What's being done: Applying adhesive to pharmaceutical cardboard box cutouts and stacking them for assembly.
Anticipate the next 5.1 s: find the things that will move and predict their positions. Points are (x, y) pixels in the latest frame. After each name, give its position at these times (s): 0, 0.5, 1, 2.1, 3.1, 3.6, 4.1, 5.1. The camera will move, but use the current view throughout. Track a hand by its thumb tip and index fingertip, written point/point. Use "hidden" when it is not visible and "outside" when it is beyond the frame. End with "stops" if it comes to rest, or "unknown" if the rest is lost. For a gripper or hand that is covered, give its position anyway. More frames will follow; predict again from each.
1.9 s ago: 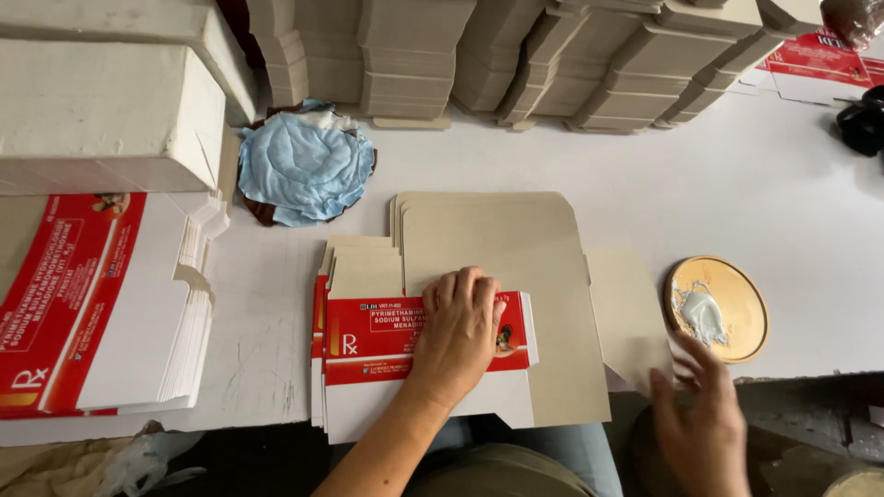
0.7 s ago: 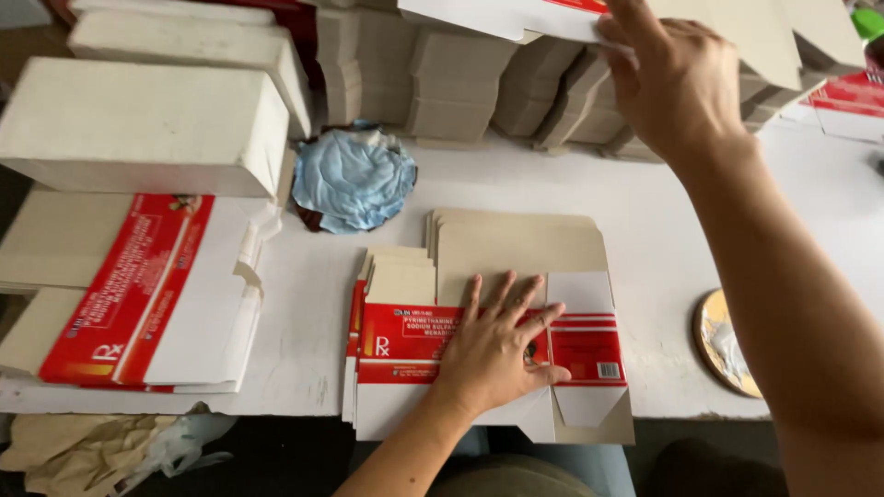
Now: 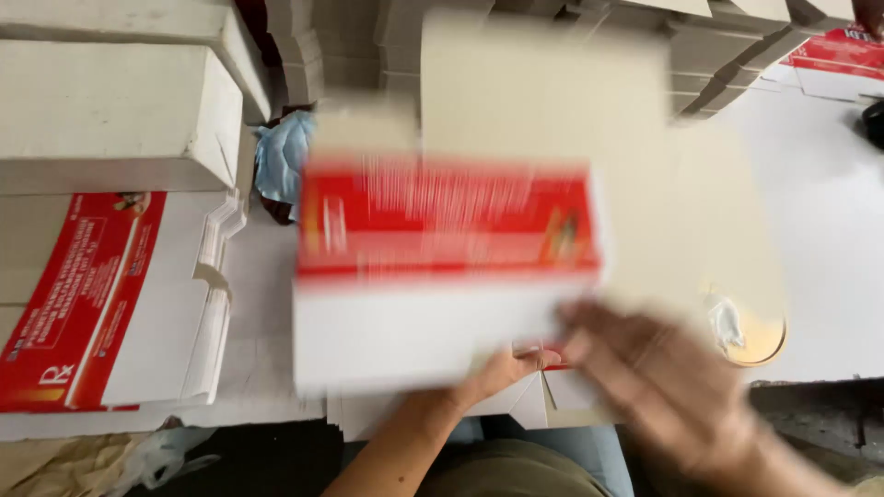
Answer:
red and white carton blank: (511, 207) (504, 305) (499, 303) (500, 302) (498, 310) (492, 310) stops
left hand: (558, 345)/(541, 267) (375, 272)/(366, 224) (456, 336)/(425, 273) (538, 306)/(519, 286) (544, 309)/(527, 285) stops
right hand: (590, 350)/(587, 307) (548, 356)/(564, 292) (536, 390)/(564, 297) (708, 358)/(735, 330) (761, 339)/(788, 313) (571, 321)/(553, 294) (582, 363)/(557, 332) (584, 378)/(555, 339)

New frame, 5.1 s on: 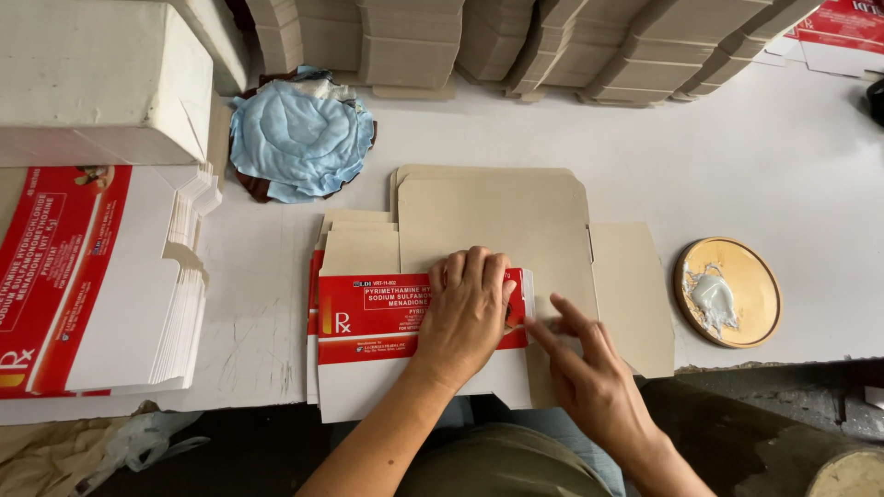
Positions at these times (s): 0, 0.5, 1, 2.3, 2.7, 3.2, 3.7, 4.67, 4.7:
light blue cloth pad: (301, 138) (301, 138) (301, 138) (301, 138) (301, 138) (301, 138) (301, 138) (456, 310) (456, 310)
left hand: (515, 286)/(503, 266) (509, 282)/(504, 269) (508, 278)/(503, 266) (486, 288)/(488, 262) (440, 305)/(410, 263) (447, 322)/(412, 253) (401, 256)/(381, 210) (513, 320)/(511, 276) (514, 320)/(510, 277)
right hand: (562, 358)/(532, 319) (663, 341)/(688, 299) (573, 371)/(565, 335) (537, 310)/(538, 258) (510, 341)/(554, 248) (504, 373)/(551, 253) (538, 320)/(561, 253) (551, 312)/(555, 255) (551, 311)/(556, 255)

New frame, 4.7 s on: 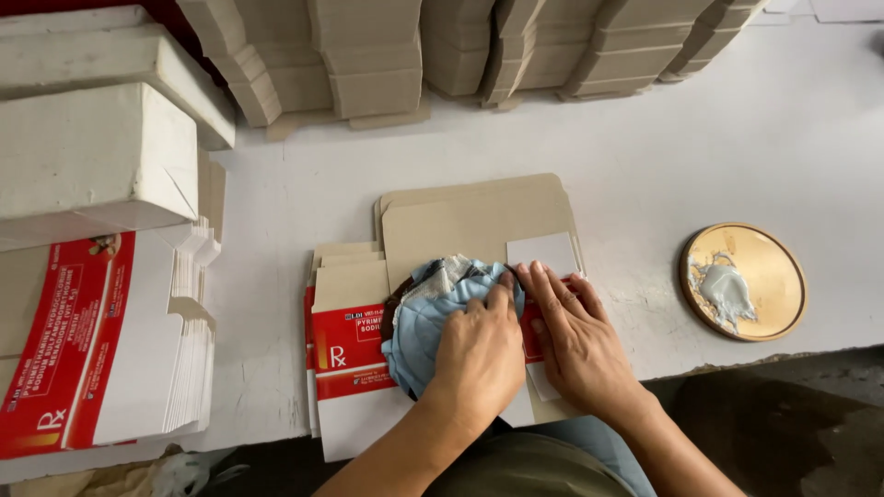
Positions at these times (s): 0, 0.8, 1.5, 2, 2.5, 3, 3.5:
red and white carton blank: hidden hidden hidden outside outside (455, 301) (458, 299)
light blue cloth pad: (449, 327) (472, 410) (263, 211) stops
left hand: (506, 332)/(499, 287) (494, 419)/(509, 394) (410, 311)/(384, 263) (523, 356)/(509, 287) (528, 361)/(508, 291) (400, 315)/(391, 261) (380, 304)/(363, 264)
right hand: (539, 320)/(534, 264) (537, 321)/(532, 265) (494, 379)/(536, 260) (499, 374)/(513, 246) (529, 19)/outside (519, 344)/(515, 280) (504, 363)/(526, 280)

